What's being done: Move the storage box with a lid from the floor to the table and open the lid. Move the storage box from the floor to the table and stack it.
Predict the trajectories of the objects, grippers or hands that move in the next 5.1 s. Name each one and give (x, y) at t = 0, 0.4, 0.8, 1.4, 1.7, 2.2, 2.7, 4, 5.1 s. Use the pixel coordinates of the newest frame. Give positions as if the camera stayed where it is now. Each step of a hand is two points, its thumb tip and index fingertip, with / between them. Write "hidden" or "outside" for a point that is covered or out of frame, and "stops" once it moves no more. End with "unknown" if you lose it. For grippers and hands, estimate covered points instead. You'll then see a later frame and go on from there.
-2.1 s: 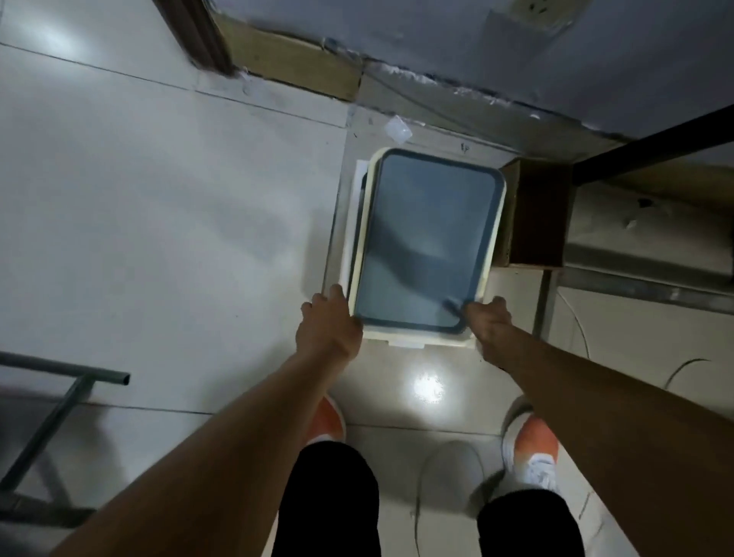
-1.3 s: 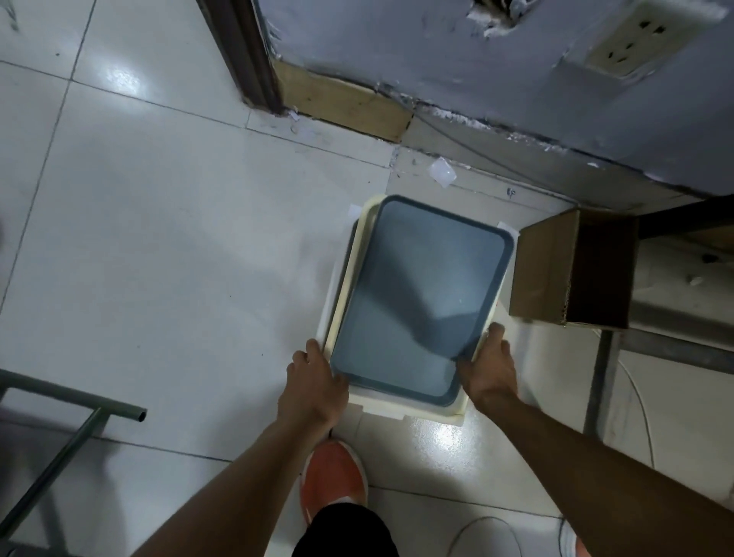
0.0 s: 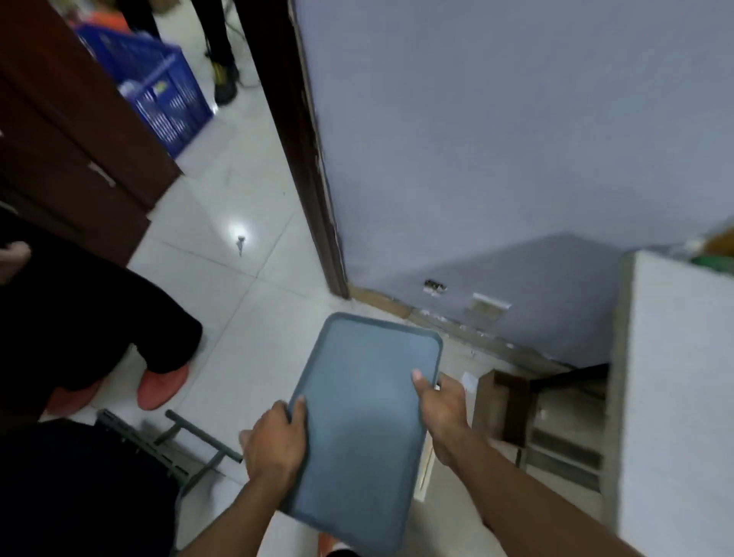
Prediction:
blue-grey tray lid: (364, 423) (422, 391) (643, 416) (685, 414) (704, 418) outside outside outside hidden
cream shallow tray: (375, 404) (375, 404) (375, 404) (375, 404) (375, 404) (375, 404) (375, 404) (397, 350) (683, 408)
left hand: (301, 394)/(297, 421) (369, 442)/(383, 499) outside outside outside (349, 451)/(348, 458) (339, 451)/(338, 460) (347, 377)/(336, 379) outside
right hand: (415, 375)/(408, 378) (626, 416)/(606, 376) outside outside outside (467, 435)/(444, 425) (401, 455)/(400, 458) (441, 367)/(460, 366) outside

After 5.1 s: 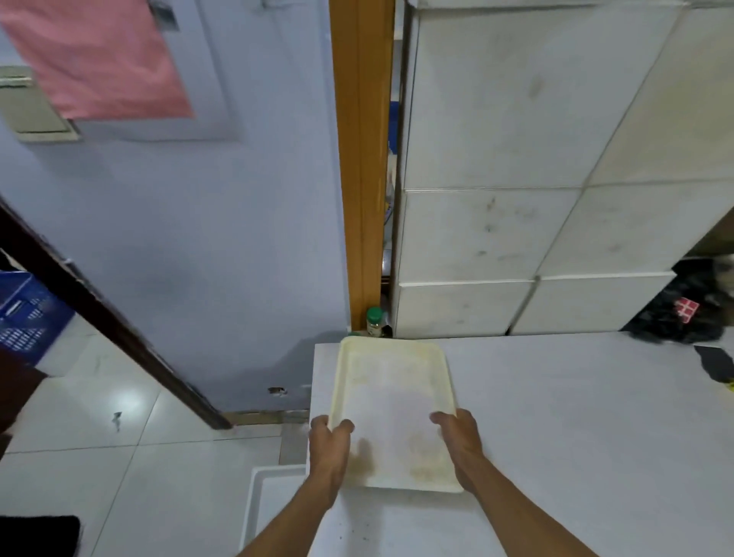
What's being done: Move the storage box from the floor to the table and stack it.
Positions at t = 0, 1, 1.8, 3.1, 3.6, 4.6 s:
cream shallow tray: (395, 411) (402, 414) hidden hidden hidden (377, 417)
white plastic storage box: (275, 508) (275, 508) (275, 508) (280, 532) (277, 526) (208, 426)
left hand: (349, 426)/(338, 419) (330, 444)/(309, 430) outside outside (237, 553)/(229, 555) (124, 456)/(118, 484)
right hand: (429, 418)/(445, 415) (423, 423)/(431, 400) (249, 531)/(252, 534) (307, 535)/(316, 531) (304, 526)/(316, 521) (265, 405)/(280, 388)

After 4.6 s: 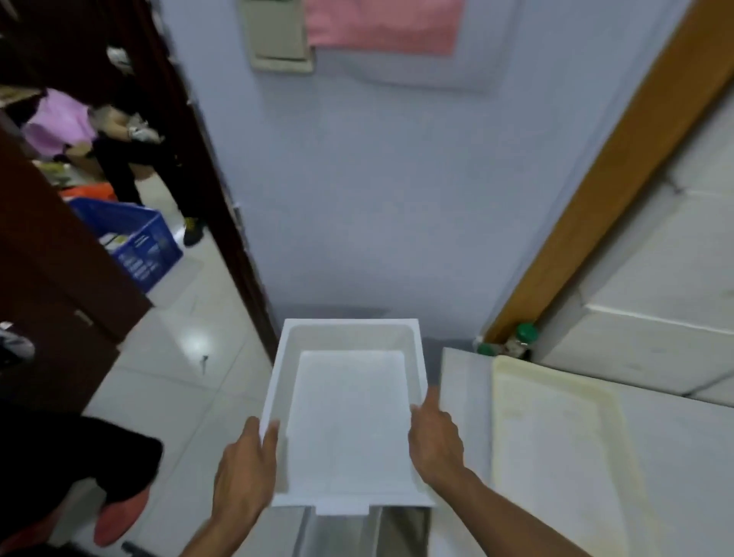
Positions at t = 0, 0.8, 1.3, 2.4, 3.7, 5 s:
white plastic storage box: (347, 411) (558, 471) (552, 460) hidden hidden (593, 426)
white plastic storage box with dark speck: (341, 534) (341, 534) (341, 534) (341, 534) (332, 526) (299, 426)
left hand: (274, 421)/(266, 450) (535, 459)/(514, 449) (530, 467)/(506, 464) (259, 512)/(256, 524) (289, 556)/(284, 554) (219, 478)/(233, 447)
right hand: (413, 406)/(426, 390) (687, 521)/(701, 538) (695, 524)/(696, 520) (328, 520)/(329, 522) (366, 536)/(372, 540) (360, 447)/(353, 426)

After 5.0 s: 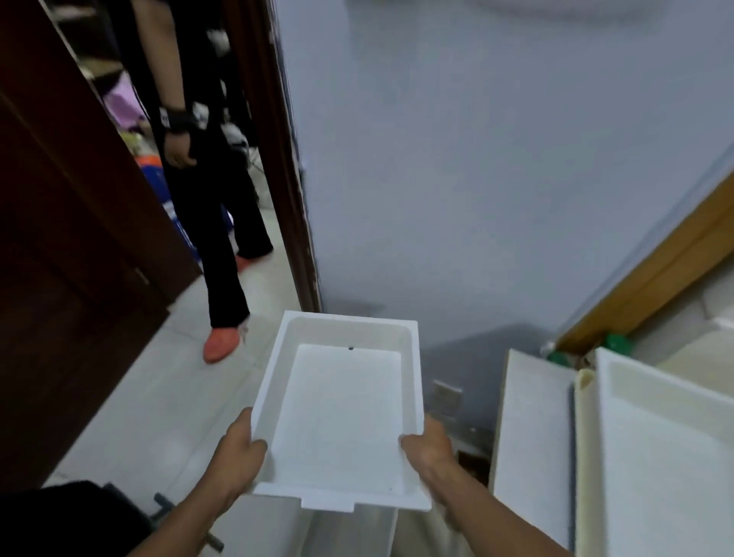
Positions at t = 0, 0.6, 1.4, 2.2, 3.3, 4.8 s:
white plastic storage box with dark speck: (344, 408) (646, 429) (715, 526) (732, 527) stops
white plastic storage box: (347, 535) (347, 535) (347, 535) (347, 535) (350, 507) (333, 470)
left hand: (256, 448)/(272, 419) (540, 452)/(559, 397) outside/(590, 514) (453, 555)/outside (305, 522)/(300, 514) (289, 484)/(284, 481)
right hand: (408, 442)/(400, 417) outside outside (575, 530)/(550, 505) (379, 538)/(391, 532) (376, 494)/(381, 493)

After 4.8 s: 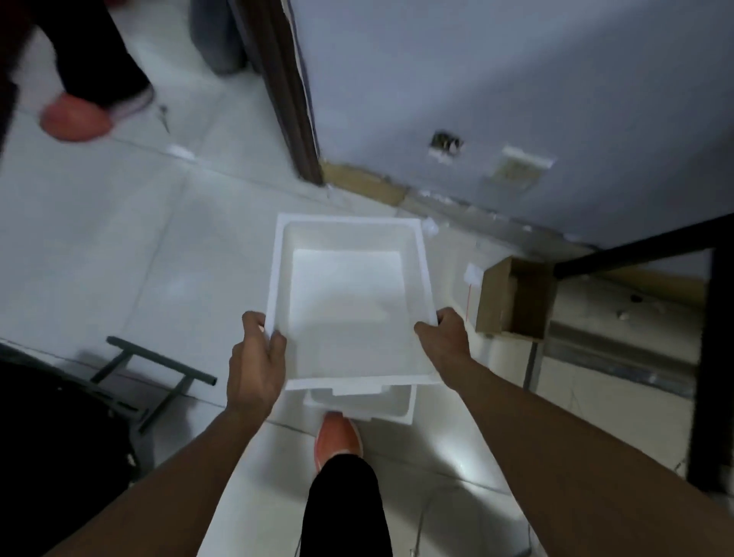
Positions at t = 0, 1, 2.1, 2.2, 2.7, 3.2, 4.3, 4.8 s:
white plastic storage box: (361, 404) (361, 404) (361, 404) (361, 404) (361, 404) (361, 404) (368, 345) (368, 349)

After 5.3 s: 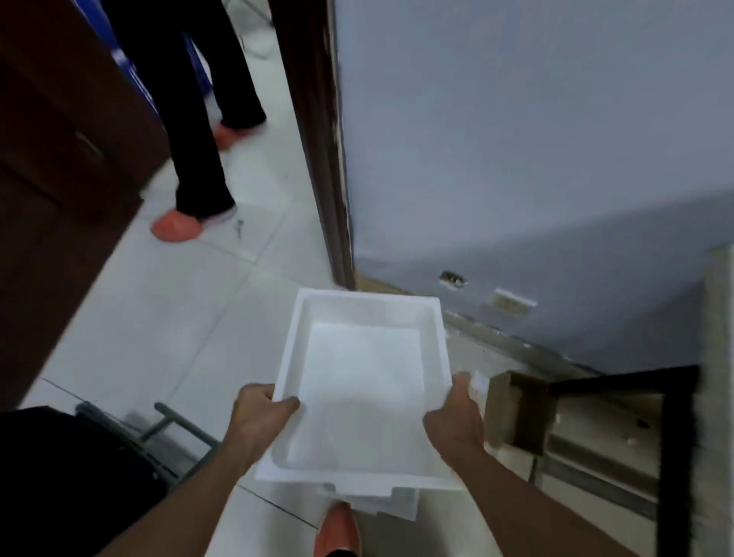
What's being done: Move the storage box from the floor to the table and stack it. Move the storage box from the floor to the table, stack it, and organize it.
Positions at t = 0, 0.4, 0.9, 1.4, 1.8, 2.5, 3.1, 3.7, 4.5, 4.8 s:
white plastic storage box: (364, 388) (488, 272) outside outside outside stops
white plastic storage box: (378, 504) (378, 504) (378, 504) (378, 504) (378, 504) (378, 504) (327, 410) hidden hidden hidden
left hand: (296, 402)/(299, 401) (358, 414)/(345, 313) unknown
right hand: (435, 418)/(453, 380) outside unknown

